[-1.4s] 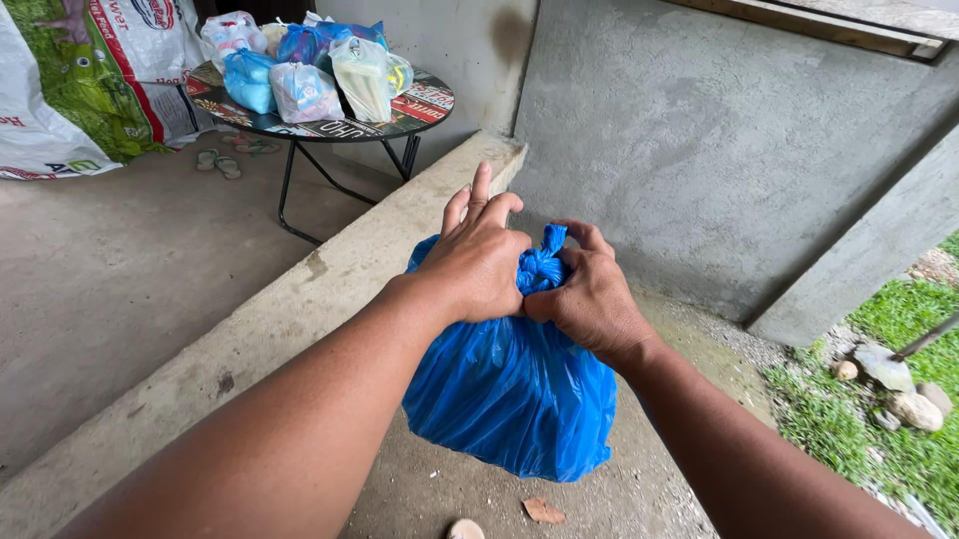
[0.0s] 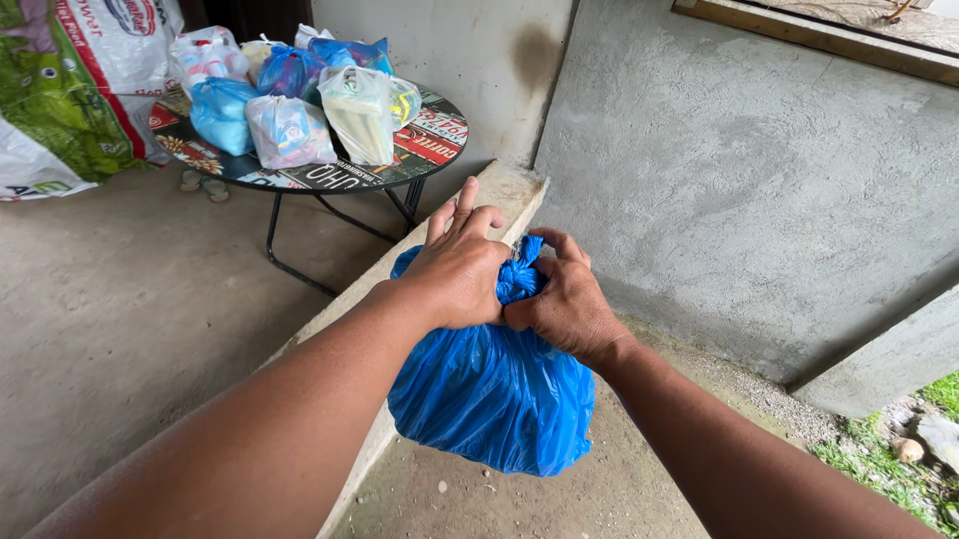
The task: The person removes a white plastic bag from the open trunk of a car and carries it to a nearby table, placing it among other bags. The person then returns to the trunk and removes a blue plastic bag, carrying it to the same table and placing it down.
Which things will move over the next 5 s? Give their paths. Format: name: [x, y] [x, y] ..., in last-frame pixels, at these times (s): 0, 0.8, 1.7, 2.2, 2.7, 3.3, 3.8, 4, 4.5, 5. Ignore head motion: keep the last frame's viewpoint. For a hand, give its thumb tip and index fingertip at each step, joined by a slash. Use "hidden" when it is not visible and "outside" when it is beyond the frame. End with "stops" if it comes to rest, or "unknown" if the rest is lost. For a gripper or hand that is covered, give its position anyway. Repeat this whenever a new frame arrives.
knotted blue plastic bag: [491, 374] [433, 247] [462, 193] [462, 180] [461, 181] [461, 185] [456, 197] [455, 201] [456, 194] [467, 171]
left hand: [498, 312]/[505, 273] [472, 258]/[482, 224] [471, 226]/[477, 199] [462, 219]/[465, 196] [457, 222]/[461, 200] [455, 225]/[457, 207] [460, 236]/[460, 219] [458, 241]/[462, 219] [456, 244]/[456, 206] [461, 229]/[461, 173]
right hand: [512, 322]/[512, 283] [479, 262]/[492, 239] [481, 231]/[485, 213] [470, 224]/[474, 207] [463, 228]/[467, 212] [457, 233]/[459, 216] [466, 246]/[467, 226] [466, 251]/[470, 231] [465, 243]/[472, 220] [473, 225]/[483, 185]

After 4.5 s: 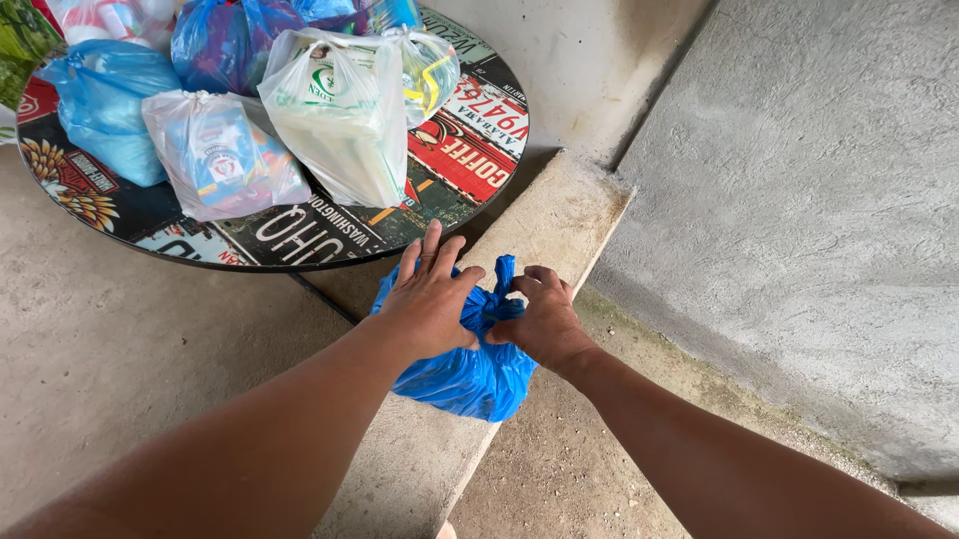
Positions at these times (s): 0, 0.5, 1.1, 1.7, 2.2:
knotted blue plastic bag: [458, 356] [467, 428] stops
left hand: [472, 348]/[480, 269] [477, 362]/[486, 240] [517, 373]/[520, 230] [568, 389]/[545, 242] [656, 409]/[637, 251]
right hand: [489, 344]/[507, 288] [499, 354]/[529, 259] [551, 374]/[601, 266] [572, 371]/[636, 276] [625, 382]/[712, 273]

